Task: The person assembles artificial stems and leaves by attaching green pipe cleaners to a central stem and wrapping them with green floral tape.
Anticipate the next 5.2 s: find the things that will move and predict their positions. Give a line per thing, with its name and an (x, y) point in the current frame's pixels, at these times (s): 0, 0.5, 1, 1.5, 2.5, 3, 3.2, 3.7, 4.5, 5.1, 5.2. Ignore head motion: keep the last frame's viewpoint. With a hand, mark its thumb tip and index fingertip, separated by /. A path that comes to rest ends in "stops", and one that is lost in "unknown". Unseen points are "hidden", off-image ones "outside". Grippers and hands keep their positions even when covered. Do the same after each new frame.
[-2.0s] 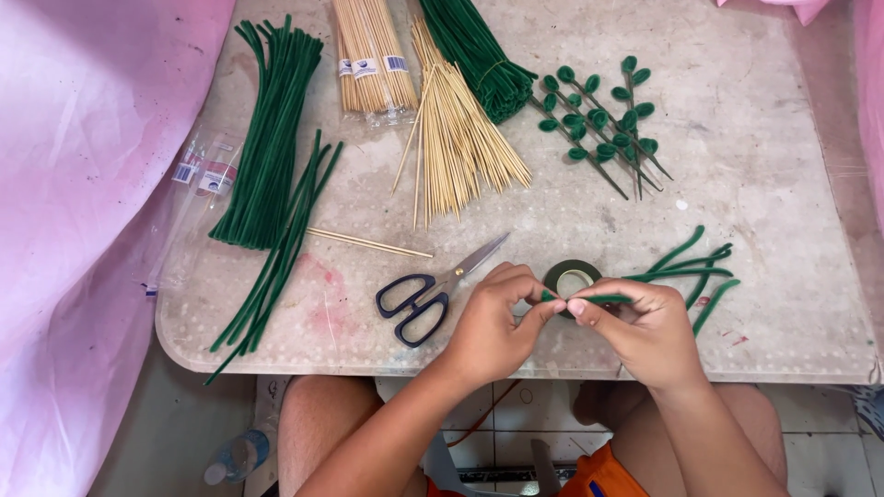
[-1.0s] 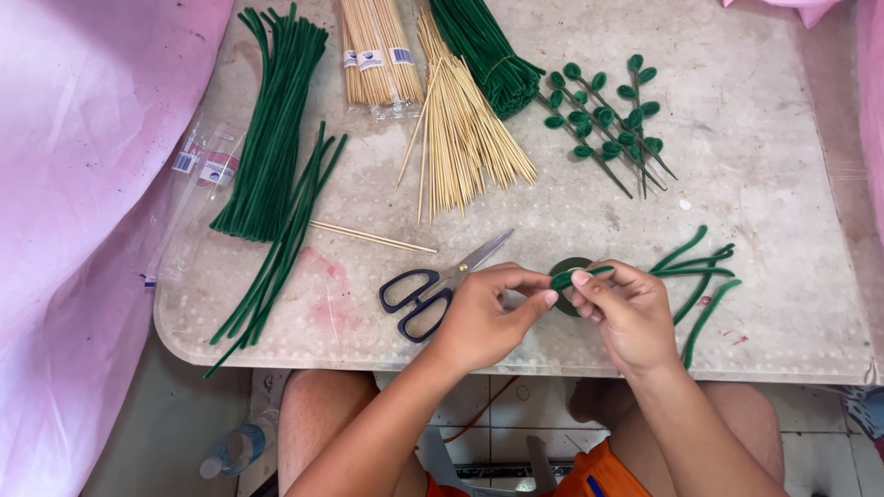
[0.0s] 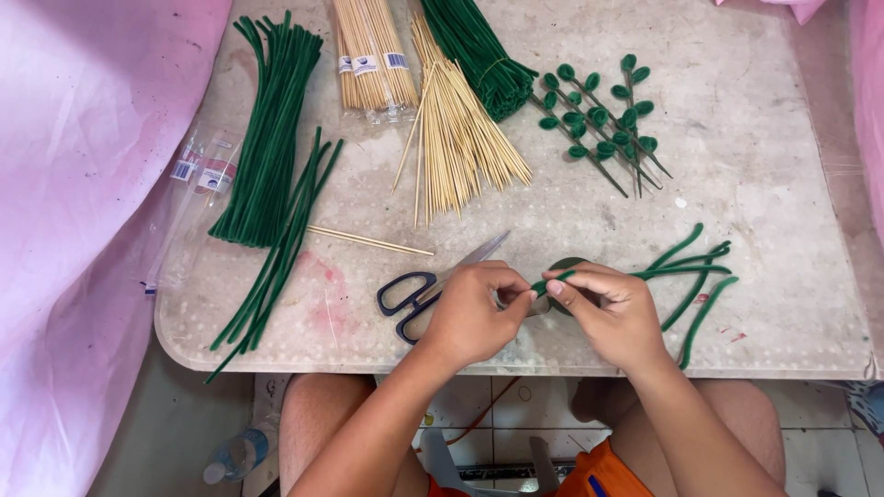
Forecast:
short green pipe cleaner: (550, 283) (552, 284) (551, 291) (542, 299) (544, 286) (536, 281) (536, 276) (563, 229) stops
short green pipe cleaner: (677, 247) (677, 247) (677, 247) (677, 247) (677, 247) (677, 247) (677, 247) (677, 247) (649, 256) (679, 206) (658, 211)
left hand: (528, 297)/(537, 302) (539, 293)/(548, 291) (538, 302)/(543, 297) (539, 307)/(544, 303) (527, 290)/(541, 290) (530, 286)/(538, 287) (528, 282)/(539, 283) (482, 237)/(486, 235) (500, 257)/(502, 258) (505, 255)/(508, 262) (517, 258)/(522, 261)
right hand: (549, 282)/(542, 290) (548, 283)/(549, 292) (555, 287)/(557, 286) (549, 298)/(538, 292) (547, 290)/(557, 306) (549, 278)/(539, 272) (548, 277)/(538, 283) (585, 242)/(585, 223) (669, 248)/(657, 248) (700, 217)/(687, 218) (673, 225)/(667, 222)

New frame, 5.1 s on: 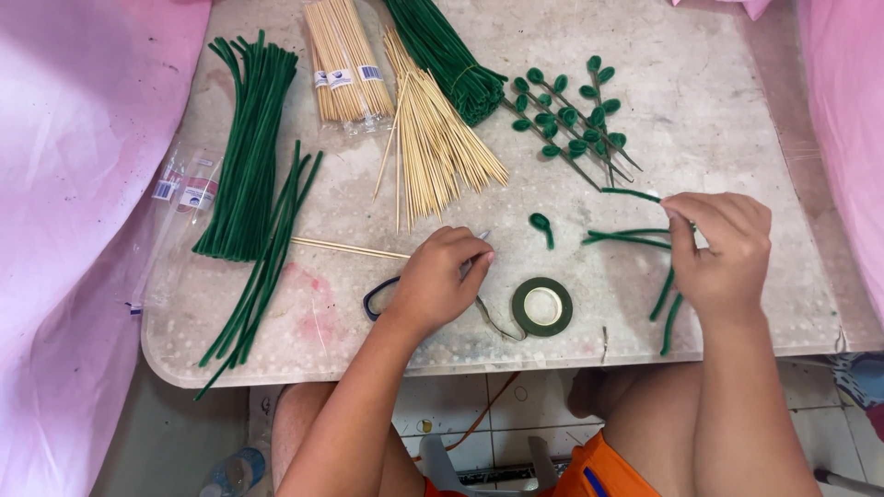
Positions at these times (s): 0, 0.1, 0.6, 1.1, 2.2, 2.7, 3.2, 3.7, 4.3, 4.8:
short green pipe cleaner: (649, 197) (629, 203) (486, 243) (464, 236) (529, 330) (530, 319) (535, 274) (531, 273) (522, 289) (527, 287)
left hand: (489, 255)/(493, 262) (500, 257)/(505, 261) (484, 231)/(495, 229) (446, 211)/(457, 212) (537, 300)/(542, 307) (536, 299)/(542, 305) (524, 272)/(530, 278) (517, 268)/(526, 271) (509, 271)/(509, 306) (519, 275)/(524, 298)
right hand: (673, 207)/(660, 209) (647, 217)/(641, 214) (529, 278)/(518, 272) (522, 282)/(526, 257) (535, 271)/(526, 274) (536, 279)/(538, 270) (540, 276)/(539, 278) (539, 277)/(532, 280) (535, 292)/(529, 298) (532, 292)/(530, 299)

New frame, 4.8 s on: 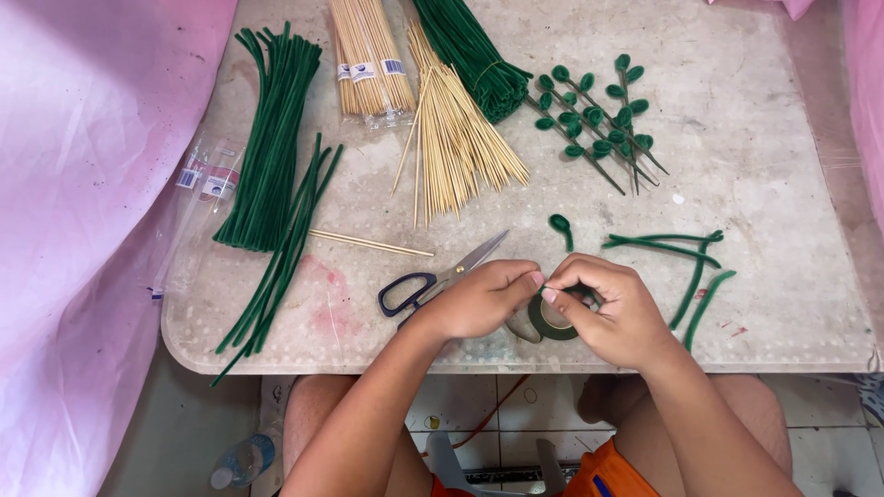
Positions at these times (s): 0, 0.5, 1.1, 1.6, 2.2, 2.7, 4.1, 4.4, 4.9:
short green pipe cleaner: (544, 286) (544, 284) (545, 277) (540, 277) (542, 287) (545, 286) (578, 270) stops
left hand: (535, 274)/(539, 298) (535, 278)/(529, 291) (538, 270)/(543, 272) (528, 274)/(536, 273) (527, 287)/(539, 285) (523, 269)/(533, 267) (551, 279)/(549, 273) (544, 289)/(549, 291) (536, 279)/(542, 268)
right hand: (547, 291)/(545, 298) (555, 289)/(552, 290) (551, 281)/(548, 278) (546, 283)/(541, 280) (551, 276)/(545, 277) (542, 290)/(532, 289) (555, 280)/(557, 275) (561, 290)/(558, 290) (560, 284)/(557, 281)

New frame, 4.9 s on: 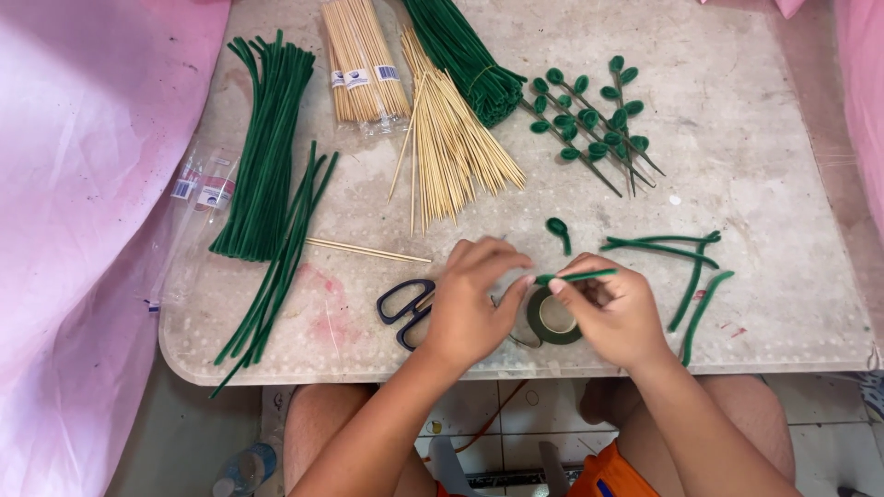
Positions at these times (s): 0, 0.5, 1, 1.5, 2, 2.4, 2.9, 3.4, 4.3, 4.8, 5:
short green pipe cleaner: (569, 276) (561, 275) (547, 284) (545, 280) (543, 293) (543, 301) (540, 313) (534, 304) (520, 314) (567, 249) (566, 247)
left hand: (529, 281)/(535, 270) (544, 270)/(550, 256) (539, 291)/(544, 297) (535, 291)/(540, 297) (536, 306)/(543, 315) (535, 311)/(541, 319) (531, 319)/(541, 320) (527, 312)/(535, 313) (515, 323)/(527, 320) (496, 265)/(506, 262) (494, 265)/(504, 262)
right hand: (554, 285)/(551, 282) (549, 276)/(548, 271) (553, 287)/(553, 292) (553, 281)/(560, 292) (547, 284)/(545, 280) (554, 291)/(539, 287) (551, 309)/(544, 330) (538, 303)/(539, 309) (532, 314)/(534, 331) (575, 263)/(573, 268) (591, 258)/(589, 251)

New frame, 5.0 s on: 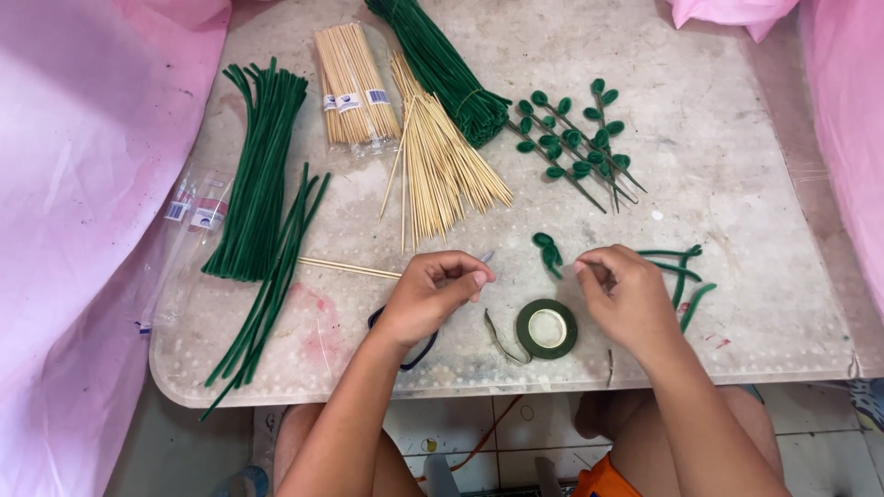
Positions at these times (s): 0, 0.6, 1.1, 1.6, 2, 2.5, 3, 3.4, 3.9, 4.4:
short green pipe cleaner: (668, 268) (618, 253) (550, 293) (546, 337) (566, 320) (567, 300) (541, 307) (544, 317) (538, 315) (542, 298)
left hand: (484, 275)/(494, 272) (471, 264)/(478, 263) (542, 323)/(546, 302) (541, 328)/(547, 328) (538, 299)/(543, 307) (515, 307)/(509, 309) (527, 301)/(535, 318) (517, 313)/(514, 323) (527, 324)/(516, 336) (533, 303)/(544, 325)
right hand: (579, 268)/(577, 261) (603, 253)/(599, 252) (553, 288)/(560, 264) (545, 299)/(542, 287) (550, 298)/(555, 293) (558, 300)/(551, 301) (546, 309)/(536, 314) (557, 320)/(547, 326) (546, 323)/(530, 317) (547, 308)/(539, 305)

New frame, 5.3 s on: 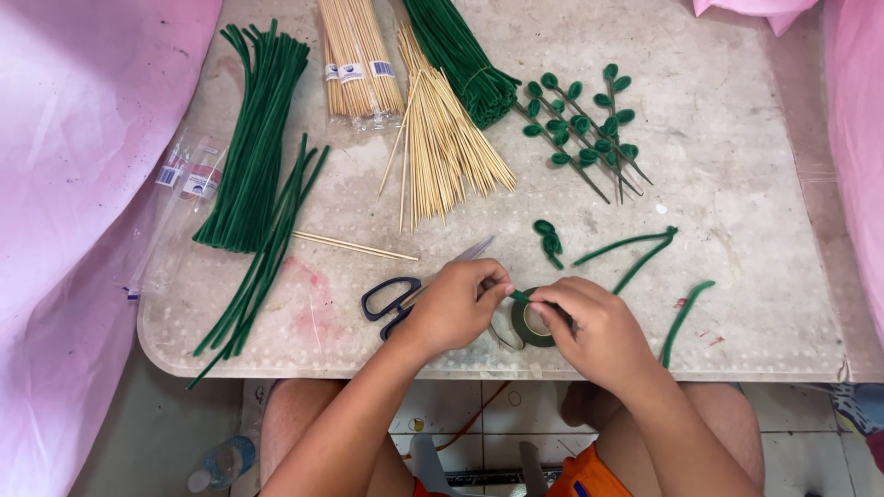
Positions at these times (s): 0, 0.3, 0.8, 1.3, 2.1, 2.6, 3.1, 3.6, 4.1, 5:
short green pipe cleaner: (522, 297) (533, 302) (550, 275) (547, 282) (564, 273) (553, 294) (543, 306) (554, 270) (549, 270) (542, 277)
left hand: (507, 285)/(511, 291) (518, 298)/(526, 305) (522, 287)/(528, 292) (524, 303)/(528, 310) (539, 289)/(542, 290) (522, 310)/(523, 310) (508, 312)/(507, 319) (531, 288)/(522, 243) (540, 272)/(536, 279) (545, 290)/(543, 286)
right hand: (540, 301)/(526, 299) (538, 300)/(529, 303) (545, 304)/(539, 282) (536, 303)/(552, 295) (552, 283)/(553, 278) (545, 301)/(548, 311) (540, 311)/(534, 312) (552, 278)/(547, 273) stops

